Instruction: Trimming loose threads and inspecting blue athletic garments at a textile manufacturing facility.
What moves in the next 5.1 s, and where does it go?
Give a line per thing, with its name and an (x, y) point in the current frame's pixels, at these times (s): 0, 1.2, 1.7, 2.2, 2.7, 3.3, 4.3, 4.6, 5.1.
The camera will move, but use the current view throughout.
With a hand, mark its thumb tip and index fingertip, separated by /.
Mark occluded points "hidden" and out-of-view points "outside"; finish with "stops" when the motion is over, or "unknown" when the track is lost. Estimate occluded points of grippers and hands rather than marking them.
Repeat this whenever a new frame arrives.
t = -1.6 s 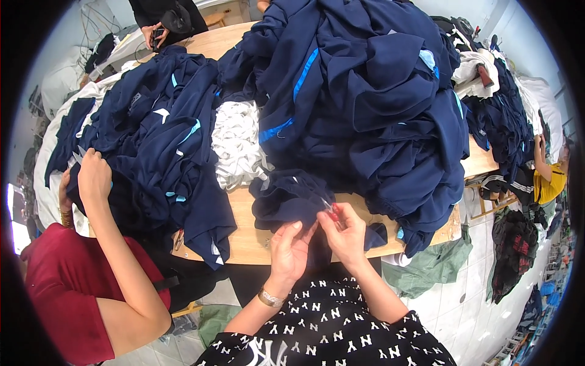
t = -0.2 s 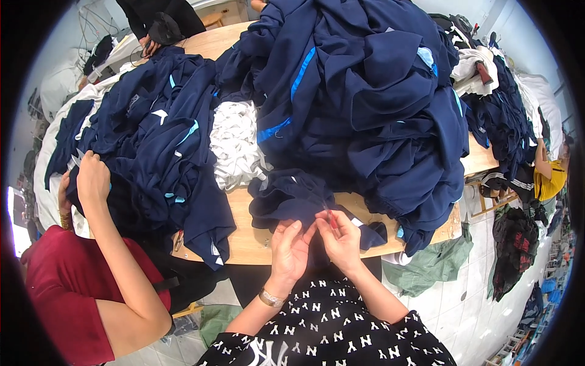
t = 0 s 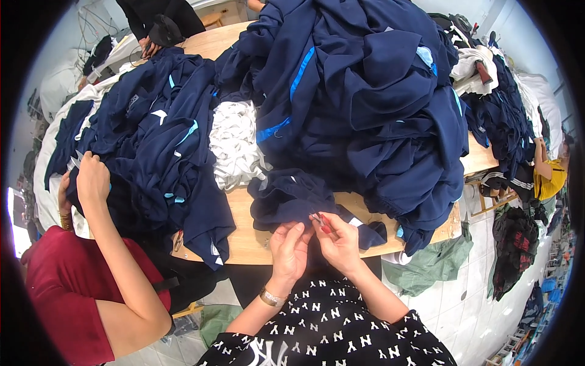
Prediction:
red-handled thread snips: (324, 226) (325, 223) (317, 230) (336, 215) (326, 232) (327, 232) (331, 218) (325, 228) (325, 226)
left hand: (297, 226)/(297, 220) (300, 225)/(302, 221) (303, 228)/(303, 224) (297, 223)/(299, 219) (296, 224)/(295, 220) (297, 226)/(295, 221) (289, 214)/(298, 207) (288, 214)/(296, 210) (288, 215)/(292, 207)
right hand: (316, 226)/(316, 216) (317, 225)/(323, 216) (316, 233)/(317, 217) (321, 221)/(319, 223) (316, 237)/(328, 237) (316, 237)/(329, 239) (325, 221)/(329, 220) (312, 234)/(330, 231) (315, 231)/(331, 229)

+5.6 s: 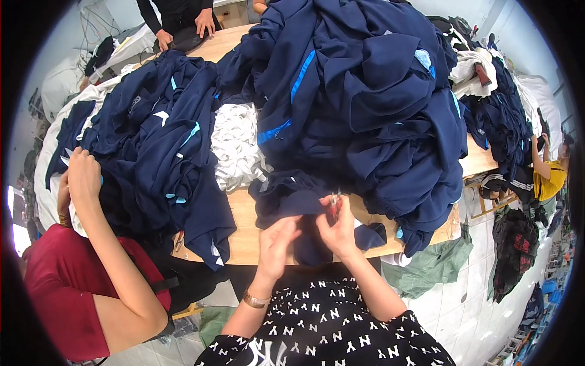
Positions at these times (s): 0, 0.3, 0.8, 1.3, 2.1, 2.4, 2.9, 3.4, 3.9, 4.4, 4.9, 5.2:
red-handled thread snips: (335, 205) (341, 200) (343, 189) (339, 201) (327, 203) (328, 201) (325, 188) (331, 207) (314, 216) (315, 214) (324, 199) (329, 192)
navy athletic garment: (298, 206) (303, 210) (308, 216) (306, 215) (300, 213) (304, 214) (307, 210) (307, 217) (306, 216) (306, 216) (301, 216) (298, 213)
left hand: (289, 224)/(298, 217) (292, 222)/(292, 204) (297, 218)/(296, 230) (300, 215)/(302, 224) (292, 209)/(287, 226) (297, 211)/(297, 221) (305, 219)/(304, 213) (296, 208)/(292, 206) (293, 207)/(290, 205) (293, 205)/(289, 204) (291, 202)/(289, 202) (257, 195)/(263, 200)
right hand: (319, 215)/(326, 204) (320, 213)/(330, 206) (324, 197)/(333, 196) (316, 216)/(328, 210) (310, 218)/(320, 207) (315, 210)/(326, 203) (310, 209)/(314, 194) (322, 215)/(338, 212) (308, 225)/(327, 218) (308, 224)/(326, 217) (310, 211)/(322, 203) (309, 211)/(314, 201)

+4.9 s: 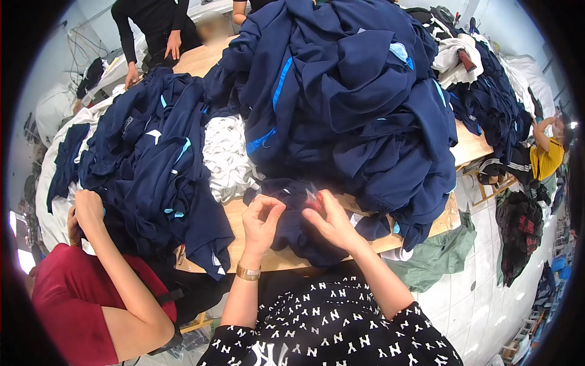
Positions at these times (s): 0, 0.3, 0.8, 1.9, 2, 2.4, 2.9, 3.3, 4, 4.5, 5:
red-handled thread snips: (316, 201) (320, 194) (326, 193) (332, 196) (330, 197) (330, 211) (332, 202) (335, 219) (316, 218) (321, 217) (326, 209)
navy athletic garment: (295, 220) (291, 217) (295, 213) (296, 206) stops
left hand: (284, 206)/(282, 207) (250, 203)/(257, 207) (282, 212)/(293, 211) (284, 216)/(294, 209) (285, 217)/(293, 210) (284, 215)/(294, 209) (296, 220)/(297, 216) (283, 212)/(294, 209) (283, 210)/(301, 212) stops
right hand: (304, 214)/(315, 205) (302, 214)/(306, 204) (309, 206)/(315, 198) (309, 215)/(322, 206) (308, 214)/(320, 205) (308, 225)/(322, 216) (308, 218)/(320, 208) (308, 234)/(327, 226) (311, 228)/(332, 223) (315, 226)/(336, 220) (322, 218)/(336, 214)

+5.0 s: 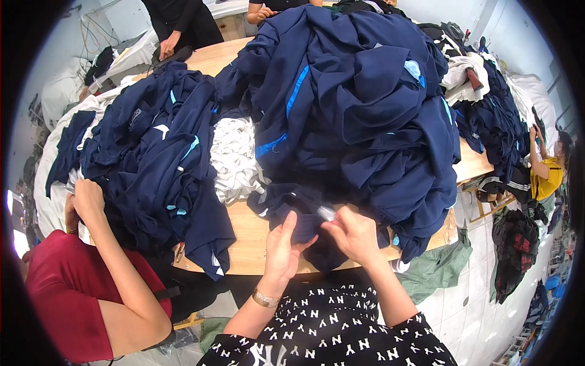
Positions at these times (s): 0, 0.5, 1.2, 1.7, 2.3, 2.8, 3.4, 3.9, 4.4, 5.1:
red-handled thread snips: (331, 217) (336, 205) (332, 213) (341, 213) (326, 229) (324, 230) (327, 227) (325, 226) (325, 226) (336, 221)
left hand: (289, 214)/(305, 216) (286, 214)/(294, 216) (289, 219)/(290, 219) (287, 219)/(293, 213) (284, 217)/(293, 214) (284, 218)/(294, 214) (286, 218)/(292, 215) (290, 218)/(289, 221) (290, 218)/(289, 220) (287, 216)/(294, 214)
right hand: (327, 226)/(340, 222) (315, 226)/(329, 218) (312, 226)/(326, 221) (318, 224)/(331, 221) (322, 237)/(338, 234) (319, 238)/(336, 234) (321, 234)/(339, 233) (321, 234)/(339, 232) (321, 234)/(339, 232) (315, 231)/(326, 224)

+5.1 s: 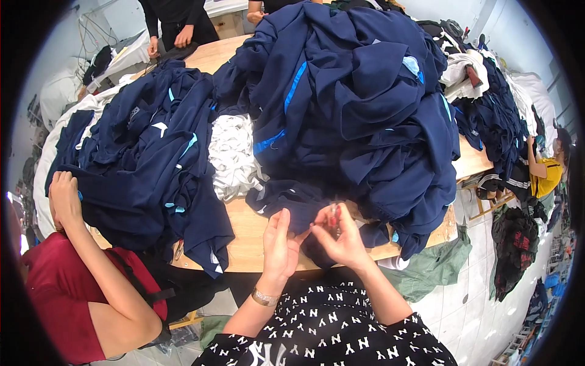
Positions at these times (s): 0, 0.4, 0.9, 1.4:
red-handled thread snips: (335, 218) (340, 207) (330, 220) (323, 225)
left hand: (285, 212)/(291, 211) (296, 225)/(290, 210) (287, 218)/(289, 212) (287, 219)/(288, 213)
right hand: (313, 228)/(324, 221) (315, 229)/(332, 221) (321, 227)/(336, 226) (315, 233)/(334, 229)

